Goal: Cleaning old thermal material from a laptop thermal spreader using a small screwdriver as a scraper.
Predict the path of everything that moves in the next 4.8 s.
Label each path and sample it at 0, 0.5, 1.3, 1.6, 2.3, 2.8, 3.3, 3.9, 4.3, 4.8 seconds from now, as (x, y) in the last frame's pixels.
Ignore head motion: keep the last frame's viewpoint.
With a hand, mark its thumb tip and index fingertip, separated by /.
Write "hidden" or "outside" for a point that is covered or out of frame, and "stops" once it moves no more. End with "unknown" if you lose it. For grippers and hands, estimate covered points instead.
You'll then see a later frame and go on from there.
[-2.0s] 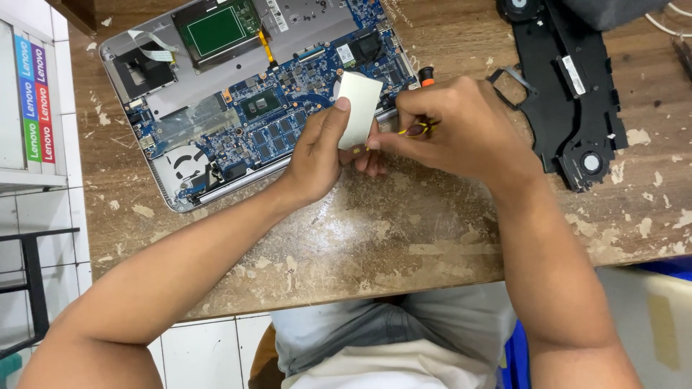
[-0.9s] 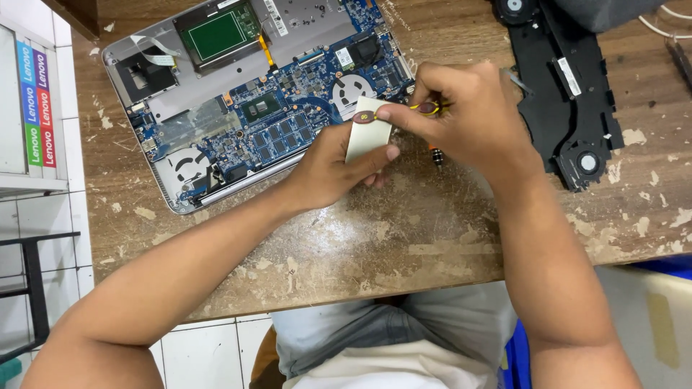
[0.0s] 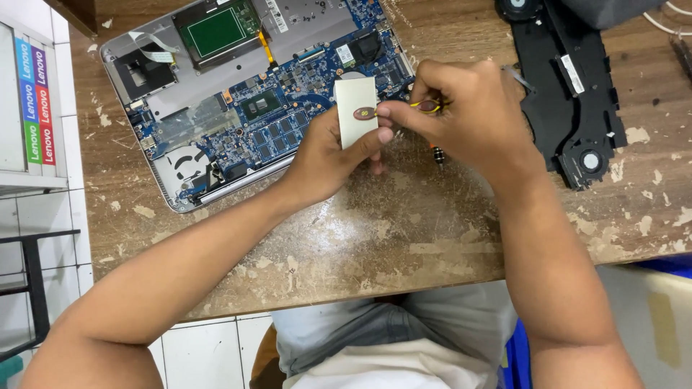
thin rectangular metal plate: (356, 110) (358, 102) (365, 103) (361, 102) (366, 139) (376, 154) (377, 151) (361, 120) (354, 112) (359, 110)
yellow and maroon toothbrush: (428, 106) (416, 123) (424, 105) (444, 88) (453, 101) (410, 123) (408, 121) (448, 90) (447, 103) (408, 125)
left hand: (388, 135)/(388, 123) (341, 102)/(395, 115) (384, 135)/(395, 137) (372, 124)/(384, 91) (381, 154)/(398, 152) (379, 167)/(401, 172) (380, 159)/(381, 182) (372, 131)/(392, 139) (347, 105)/(382, 126) (349, 106)/(384, 130)
right hand: (380, 110)/(422, 111) (373, 136)/(417, 123) (373, 106)/(422, 101) (394, 78)/(445, 85) (403, 113)/(447, 100) (364, 141)/(407, 125) (359, 138)/(405, 121) (397, 89)/(442, 90) (395, 110)/(447, 108) (363, 138)/(408, 106)

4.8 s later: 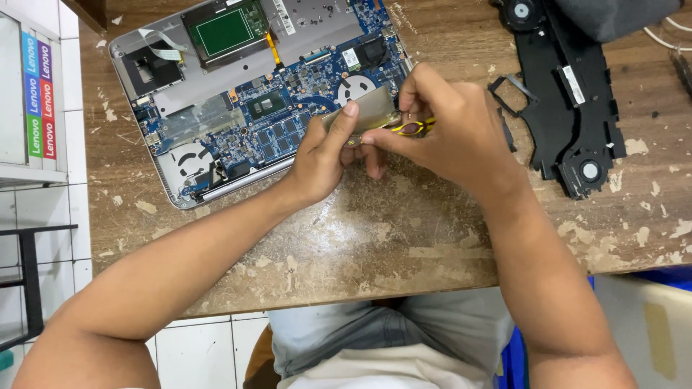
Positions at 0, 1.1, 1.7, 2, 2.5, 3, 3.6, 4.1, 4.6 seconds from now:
thin rectangular metal plate: (363, 112) (358, 120) (354, 113) (369, 132) (376, 150) (377, 161) (380, 143) (360, 128) (372, 140)
yellow and maroon toothbrush: (412, 129) (431, 107) (446, 101) (450, 100) (423, 120) (407, 131) (420, 111) (437, 101) (430, 107)
left hand: (354, 108)/(387, 134) (349, 107)/(391, 117) (344, 105)/(377, 117) (366, 126)/(399, 135) (385, 158)/(406, 163) (392, 160)/(410, 176) (381, 135)/(375, 125) (376, 124)/(391, 112) (389, 144)/(406, 136)
right hand: (366, 140)/(413, 110) (376, 105)/(417, 55) (390, 96)/(431, 79) (396, 94)/(438, 80) (373, 127)/(401, 102) (356, 140)/(386, 114) (372, 104)/(403, 96) (385, 93)/(422, 88) (377, 99)/(417, 93)

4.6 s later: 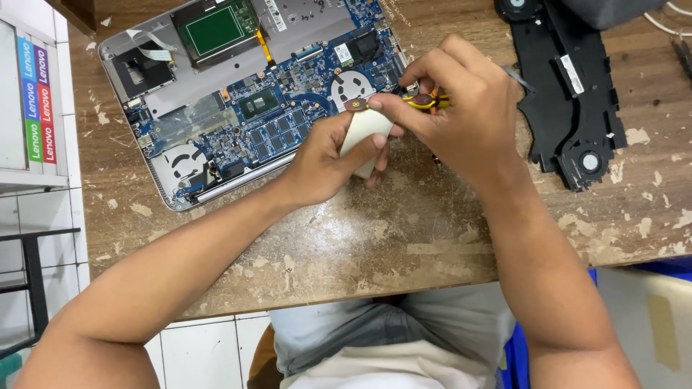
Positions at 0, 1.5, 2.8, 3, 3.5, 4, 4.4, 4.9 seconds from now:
thin rectangular metal plate: (365, 136) (364, 133) (366, 131) (364, 134) (360, 134) (360, 141) (367, 129) (373, 116)
yellow and maroon toothbrush: (423, 102) (421, 108) (420, 108) (419, 110) (409, 118) (404, 125) (408, 126) (418, 113)
left hand: (382, 140)/(400, 132) (390, 138)/(388, 147) (383, 138)/(401, 112) (387, 142)/(398, 117) (387, 145)/(397, 132) (391, 151)/(401, 127) (389, 152)/(394, 120) (381, 141)/(387, 120)
right hand: (369, 94)/(409, 88) (369, 110)/(403, 93) (371, 110)/(399, 92) (367, 111)/(396, 95) (357, 130)/(390, 102) (355, 133)/(385, 109) (362, 134)/(387, 98) (365, 125)/(400, 86)

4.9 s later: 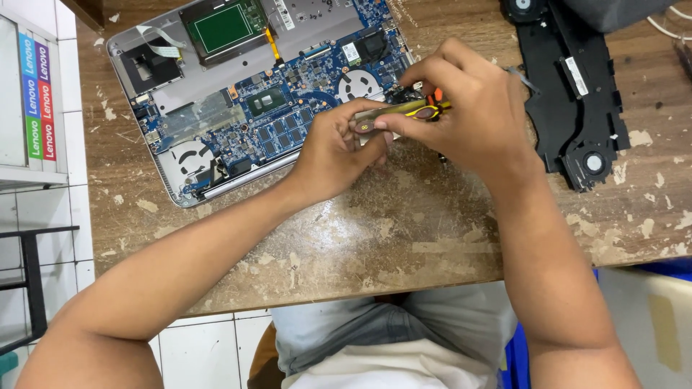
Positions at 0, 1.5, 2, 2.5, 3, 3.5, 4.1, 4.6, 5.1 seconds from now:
thin rectangular metal plate: (381, 115) (385, 116) (381, 108) (381, 112) (385, 120) (381, 117) (380, 117) (388, 123) (383, 133)
yellow and maroon toothbrush: (426, 112) (415, 121) (433, 113) (471, 102) (473, 100) (470, 90) (465, 90) (444, 94) (423, 109)
left hand: (389, 139)/(395, 118) (365, 115)/(390, 96) (354, 103)/(379, 86) (356, 103)/(380, 93) (360, 108)/(384, 103) (356, 104)/(381, 94) (356, 102)/(379, 96) (370, 109)/(393, 90) (391, 142)/(397, 92)
right hand: (374, 123)/(409, 85) (375, 126)/(396, 93) (386, 120)/(414, 69) (416, 116)/(444, 55) (415, 113)/(448, 61) (409, 96)/(454, 70) (405, 95)/(452, 81) (391, 98)/(430, 87) (375, 119)/(405, 99)

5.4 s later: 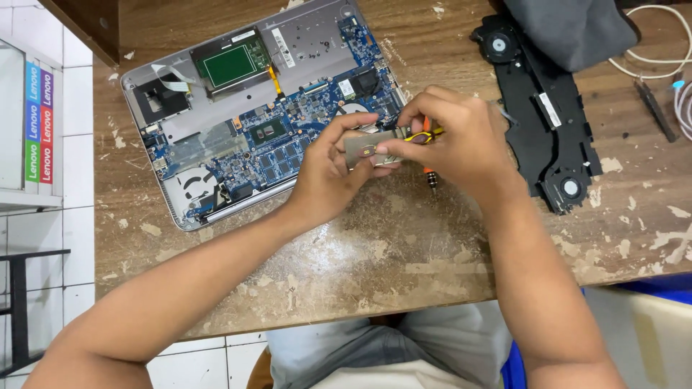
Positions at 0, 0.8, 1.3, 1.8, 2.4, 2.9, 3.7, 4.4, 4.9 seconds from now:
thin rectangular metal plate: (370, 147) (372, 137) (370, 134) (368, 135) (361, 138) (367, 168) (372, 199) (375, 201) (380, 203)
yellow and maroon toothbrush: (422, 137) (436, 131) (417, 136) (404, 139) (397, 138) (407, 189) (425, 184) stops
left hand: (377, 160)/(377, 122) (351, 135)/(373, 118) (340, 134)/(367, 111) (338, 137)/(363, 113) (346, 139)/(359, 131) (372, 173)/(370, 141) (378, 214)/(394, 180) (381, 214)/(390, 174) (385, 219)/(396, 178)
right hand: (378, 147)/(408, 131) (389, 139)/(425, 120) (375, 141)/(406, 130) (362, 148)/(387, 132) (365, 144)/(384, 136) (372, 199)/(381, 167) (404, 179)/(418, 176) (410, 188)/(416, 174) (407, 189)/(412, 177)

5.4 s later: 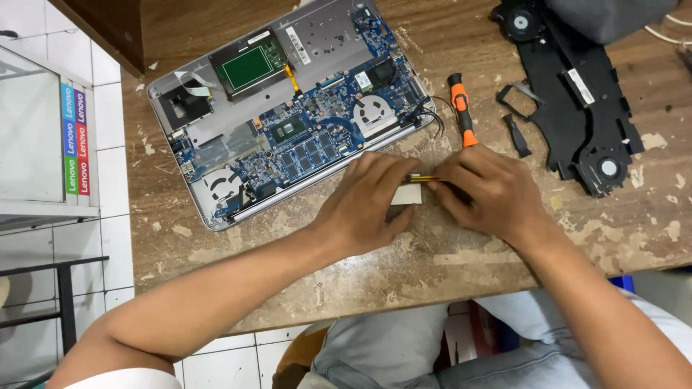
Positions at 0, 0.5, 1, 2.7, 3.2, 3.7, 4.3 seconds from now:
yellow and maroon toothbrush: (435, 179) (428, 177) (437, 166) (453, 171) (453, 173) (458, 171) (475, 188)
left hand: (410, 209)/(420, 166) (409, 203)/(409, 177) (408, 199)/(411, 168) (400, 184)/(401, 181) (399, 184)/(399, 183) (405, 186)/(412, 175) (414, 214)/(425, 167)
right hand: (433, 180)/(438, 178) (438, 178)/(433, 172) (445, 169)/(435, 163) unknown

